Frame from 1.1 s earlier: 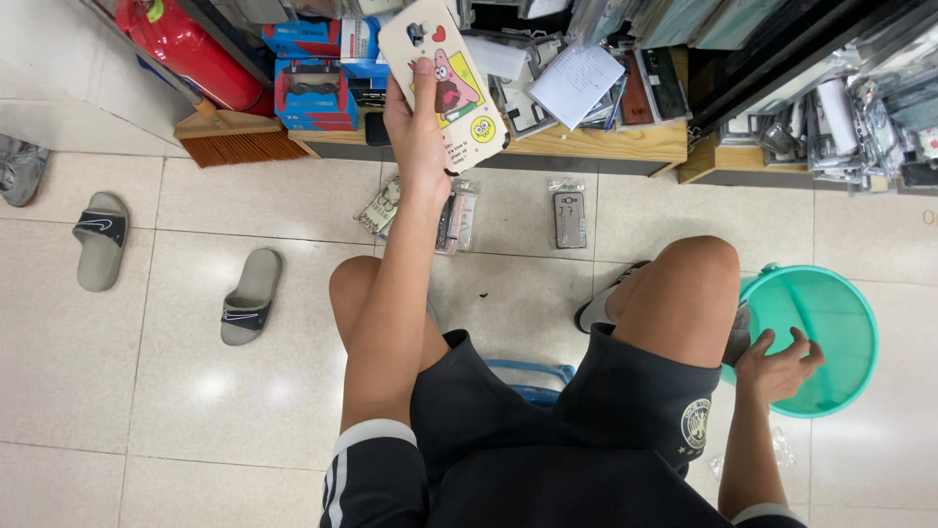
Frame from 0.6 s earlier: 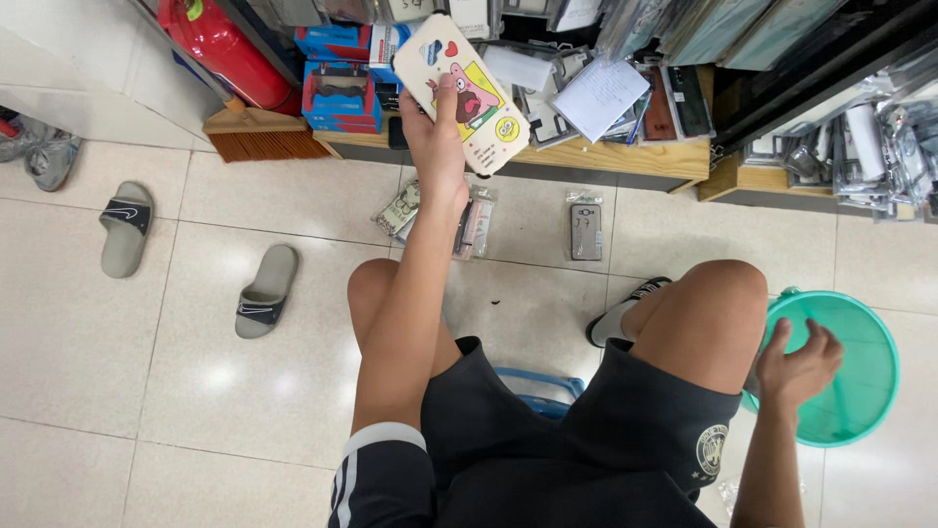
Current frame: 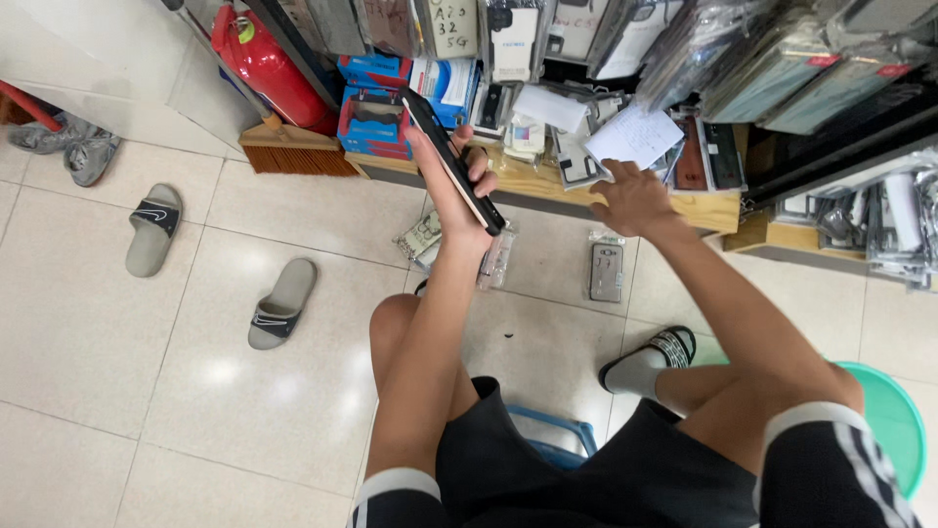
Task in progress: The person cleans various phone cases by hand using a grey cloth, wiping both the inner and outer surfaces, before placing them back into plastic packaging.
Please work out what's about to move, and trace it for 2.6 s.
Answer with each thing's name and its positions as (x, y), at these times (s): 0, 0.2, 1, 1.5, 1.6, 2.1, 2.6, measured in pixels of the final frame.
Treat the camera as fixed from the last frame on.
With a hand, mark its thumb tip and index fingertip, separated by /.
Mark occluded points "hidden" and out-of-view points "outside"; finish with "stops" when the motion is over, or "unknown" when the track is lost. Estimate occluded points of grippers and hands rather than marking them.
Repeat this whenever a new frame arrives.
stack of phone cases (cream cartoon and black): (453, 161) (457, 158) (467, 139) (467, 137) (463, 137) (569, 182) (565, 182)
clear plastic bag with white insert: (550, 107) (550, 107) (531, 115) (544, 164) (549, 137) (609, 168) (604, 183)
left hand: (407, 137)/(458, 133) (434, 124)/(447, 116) (452, 128)/(446, 99) (449, 108)/(451, 103) (434, 108)/(450, 106) (555, 146)/(564, 136) (541, 149)/(550, 156)
right hand: (592, 210)/(593, 198) (560, 182)/(565, 171) (555, 156)/(557, 138) (573, 168)/(565, 150) (594, 170)/(587, 148) (638, 211)/(643, 202) (621, 220)/(619, 227)

